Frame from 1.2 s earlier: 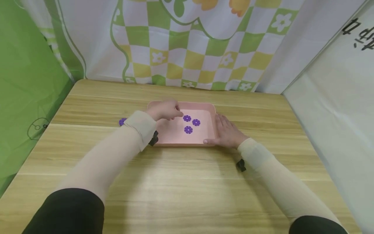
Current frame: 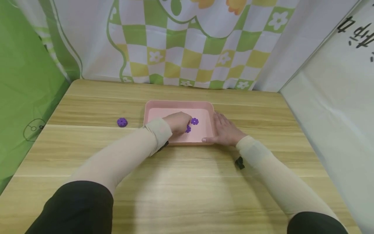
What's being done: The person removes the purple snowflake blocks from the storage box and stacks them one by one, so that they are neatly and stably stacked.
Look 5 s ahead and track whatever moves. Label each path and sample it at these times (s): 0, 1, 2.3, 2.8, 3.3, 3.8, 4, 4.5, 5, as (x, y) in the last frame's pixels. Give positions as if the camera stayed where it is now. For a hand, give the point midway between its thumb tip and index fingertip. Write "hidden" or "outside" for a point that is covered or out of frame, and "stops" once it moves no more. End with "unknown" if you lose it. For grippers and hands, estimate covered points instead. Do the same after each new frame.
purple snowflake block: (188, 129) (182, 113) (131, 105) (122, 108) (119, 117) stops
left hand: (190, 127) (183, 111) (133, 103) (122, 107) (120, 115) (120, 116) stops

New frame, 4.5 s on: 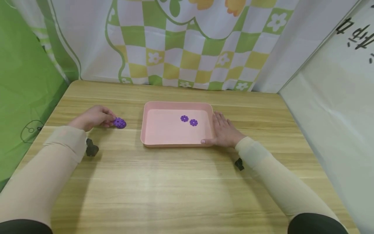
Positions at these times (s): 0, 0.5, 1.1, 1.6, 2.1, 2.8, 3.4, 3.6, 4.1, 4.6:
left hand: (119, 119) (119, 119) (118, 119) (119, 120) (119, 119) (138, 103) (174, 101) (180, 103) (188, 118) (188, 119)

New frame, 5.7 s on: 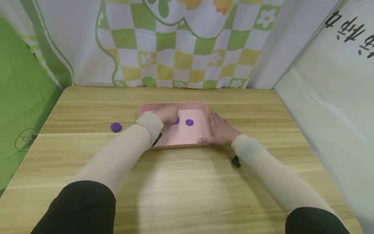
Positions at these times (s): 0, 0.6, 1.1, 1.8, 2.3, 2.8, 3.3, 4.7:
purple snowflake block: (176, 121) (146, 112) (133, 105) (118, 108) (113, 113) (112, 120) (113, 122) (114, 126)
left hand: (177, 119) (147, 111) (133, 104) (119, 107) (113, 111) (114, 118) (114, 120) (115, 123)

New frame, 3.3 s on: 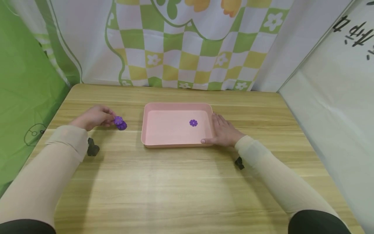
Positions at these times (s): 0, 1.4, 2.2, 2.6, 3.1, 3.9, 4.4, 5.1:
left hand: (119, 118) (120, 121) (122, 121) (120, 119) (127, 107) (154, 102) (170, 101) (191, 114)

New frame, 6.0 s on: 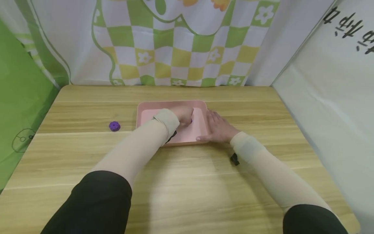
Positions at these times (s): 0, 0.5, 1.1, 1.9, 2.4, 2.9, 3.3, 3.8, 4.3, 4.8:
purple snowflake block: (191, 121) (190, 121) (187, 120) (166, 109) (154, 103) (136, 103) (126, 104) (116, 114) (110, 117) (111, 119)
left hand: (192, 120) (191, 118) (189, 118) (167, 106) (155, 101) (138, 102) (127, 102) (118, 112) (112, 114) (113, 117)

